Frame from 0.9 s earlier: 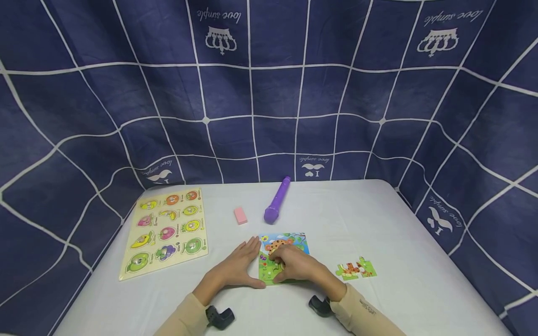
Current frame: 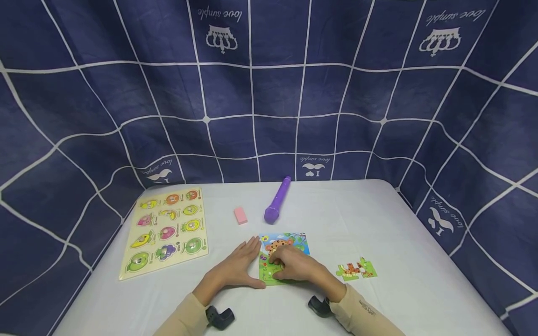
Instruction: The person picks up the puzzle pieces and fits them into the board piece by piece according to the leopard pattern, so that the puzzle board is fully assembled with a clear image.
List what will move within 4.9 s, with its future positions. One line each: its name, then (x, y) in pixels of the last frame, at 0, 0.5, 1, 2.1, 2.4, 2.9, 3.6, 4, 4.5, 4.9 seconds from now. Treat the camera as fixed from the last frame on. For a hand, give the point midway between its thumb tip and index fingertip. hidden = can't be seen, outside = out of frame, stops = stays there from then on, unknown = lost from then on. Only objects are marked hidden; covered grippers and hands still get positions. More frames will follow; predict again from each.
right hand: (267, 275) (267, 276) (268, 276) (295, 275) (309, 278) (334, 277) (353, 278) stops

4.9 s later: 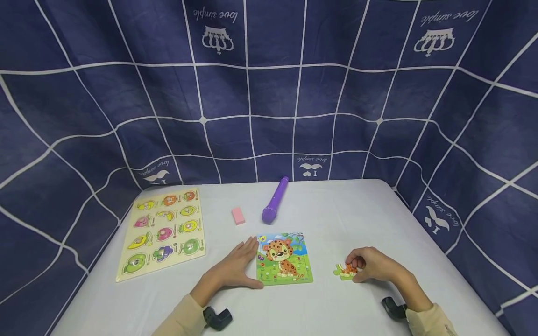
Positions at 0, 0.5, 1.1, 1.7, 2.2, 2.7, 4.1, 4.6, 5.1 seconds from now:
leopard body puzzle piece: (347, 271) (347, 271) (345, 269) (332, 265) (301, 263) (286, 268) stops
right hand: (351, 279) (351, 279) (349, 277) (335, 271) (302, 270) (284, 276) (285, 272) (287, 272) (340, 260)

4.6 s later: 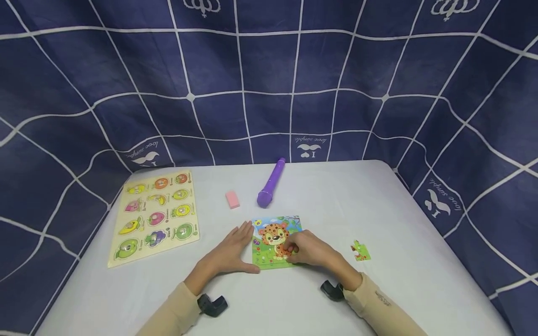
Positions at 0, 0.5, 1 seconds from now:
right hand: (283, 259) (336, 247) (362, 253)

